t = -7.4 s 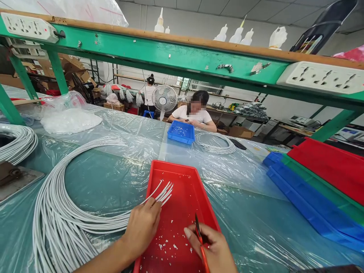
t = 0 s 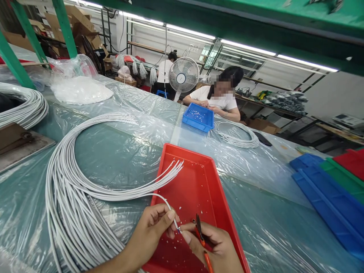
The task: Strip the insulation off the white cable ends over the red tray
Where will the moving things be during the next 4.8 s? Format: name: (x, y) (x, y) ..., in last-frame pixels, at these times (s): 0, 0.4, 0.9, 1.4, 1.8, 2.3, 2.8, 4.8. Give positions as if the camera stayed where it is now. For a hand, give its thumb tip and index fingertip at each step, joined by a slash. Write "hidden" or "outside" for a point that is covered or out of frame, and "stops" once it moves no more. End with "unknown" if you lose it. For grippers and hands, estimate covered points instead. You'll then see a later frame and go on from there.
single white cable: (164, 199) (163, 199) (164, 200) (135, 213) (128, 224) (137, 224) (154, 210) (150, 184)
orange-handled scissors: (202, 241) (192, 242) (196, 241) (209, 225) (206, 243) (203, 242) (213, 226) hidden
left hand: (178, 208)/(179, 230) (177, 208)/(179, 229) (177, 210)/(177, 228) (180, 227)/(182, 222) (177, 225)/(185, 229) (178, 242)/(190, 232) (182, 219)/(179, 199) (167, 200)/(175, 210)
right hand: (183, 230)/(179, 237) (184, 232)/(182, 236) (183, 230)/(184, 240) (191, 222)/(190, 234) (190, 228)/(190, 221) (198, 232)/(194, 236) (199, 211)/(200, 218) unknown

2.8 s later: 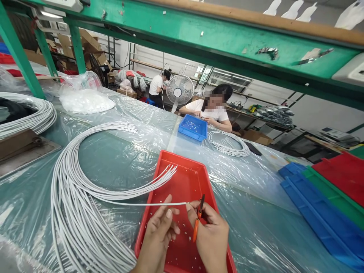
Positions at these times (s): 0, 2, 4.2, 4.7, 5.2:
single white cable: (151, 204) (148, 182) (148, 183) (147, 182) (147, 197)
orange-handled scissors: (198, 217) hidden hidden hidden (186, 235)
left hand: (173, 210)/(172, 196) (161, 194)/(168, 204) (161, 195)/(167, 208) (161, 195)/(165, 209) (163, 203)/(168, 208)

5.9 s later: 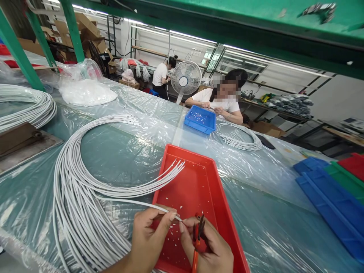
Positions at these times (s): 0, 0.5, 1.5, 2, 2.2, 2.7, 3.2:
single white cable: (150, 205) (150, 203) (156, 198) (161, 199) stops
orange-handled scissors: (198, 238) (184, 238) (204, 233) (211, 236) (214, 245) (200, 245) (201, 241)
left hand: (173, 212)/(177, 218) (172, 210)/(174, 218) (174, 204)/(181, 210) (177, 204)/(185, 209) (175, 203)/(182, 211) (179, 207)/(186, 218) (185, 220)/(183, 213)
right hand: (181, 225)/(185, 228) (188, 237)/(179, 230) (201, 227)/(196, 218) (201, 222)/(198, 218) (200, 228)/(196, 222) (197, 237)/(199, 252) (197, 233)/(197, 242)

